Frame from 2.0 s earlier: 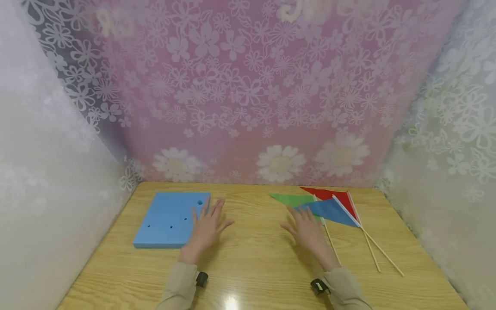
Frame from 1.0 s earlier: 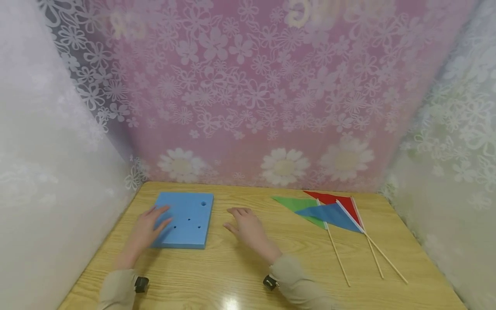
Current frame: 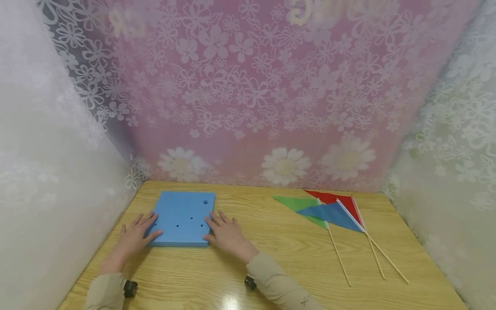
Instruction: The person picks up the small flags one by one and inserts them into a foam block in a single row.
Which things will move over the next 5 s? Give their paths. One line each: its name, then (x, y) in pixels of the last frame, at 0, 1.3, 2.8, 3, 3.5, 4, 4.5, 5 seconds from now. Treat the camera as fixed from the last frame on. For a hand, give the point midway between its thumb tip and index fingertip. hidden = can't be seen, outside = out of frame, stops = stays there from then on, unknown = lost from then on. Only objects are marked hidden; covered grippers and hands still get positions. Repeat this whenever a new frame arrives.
blue foam block with holes: (182, 219) (208, 219) (241, 220) (245, 221) (256, 222) (265, 226) (267, 228) (268, 229)
left hand: (167, 223) (191, 225) (224, 226) (228, 227) (239, 228) (248, 232) stops
right hand: (210, 226) (237, 227) (271, 229) (276, 230) (287, 232) (296, 236) (298, 238) (300, 240)

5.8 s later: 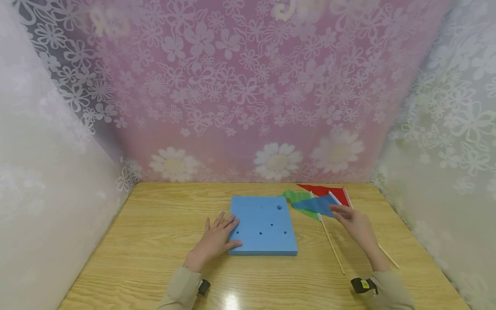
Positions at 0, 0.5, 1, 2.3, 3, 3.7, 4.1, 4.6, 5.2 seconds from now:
small blue flag: (326, 206) (326, 206) (331, 207) (310, 180) (276, 166) (248, 168) (241, 171) (236, 175) (235, 181)
right hand: (334, 210) (364, 221) (367, 227) (323, 201) (283, 193) (250, 194) (242, 196) (241, 201) (241, 203)

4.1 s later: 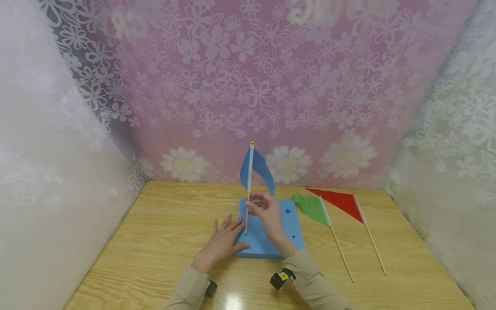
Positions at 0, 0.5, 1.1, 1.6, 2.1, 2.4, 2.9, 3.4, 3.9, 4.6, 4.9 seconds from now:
small blue flag: (251, 173) (246, 177) (245, 182) stops
small green flag: (315, 208) (315, 208) (315, 208) (315, 208) (315, 208) (315, 208) (315, 208) (315, 208) (315, 208) (317, 205) (322, 198)
right hand: (252, 198) (250, 203) (250, 205) (249, 207) (250, 207) (254, 207) (300, 201) (337, 215) (341, 236) (343, 235) (343, 228)

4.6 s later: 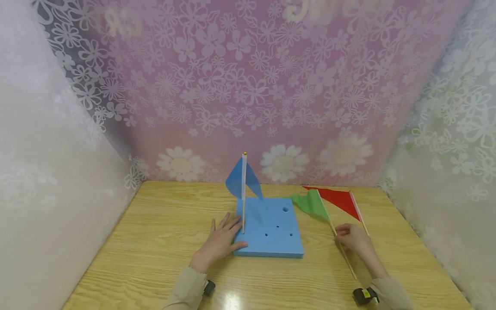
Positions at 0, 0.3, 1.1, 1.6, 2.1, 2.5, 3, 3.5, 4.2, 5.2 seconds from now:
small green flag: (314, 204) (318, 196) (324, 176) (303, 165) (278, 163) (268, 167) (263, 175) (261, 178) (265, 178) (268, 177)
right hand: (340, 233) (340, 226) (329, 205) (308, 196) (283, 195) (273, 199) (272, 204) stops

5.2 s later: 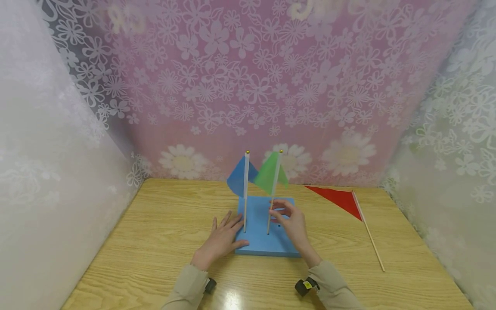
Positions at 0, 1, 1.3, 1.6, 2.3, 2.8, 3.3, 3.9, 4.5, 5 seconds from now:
small red flag: (345, 201) (345, 201) (345, 201) (345, 201) (345, 201) (349, 200) (349, 194) (344, 181) (330, 170) (313, 164)
right hand: (274, 206) (317, 195) (348, 197) (367, 204) (374, 229) (373, 232) (372, 226) (358, 215) (335, 202) (315, 199)

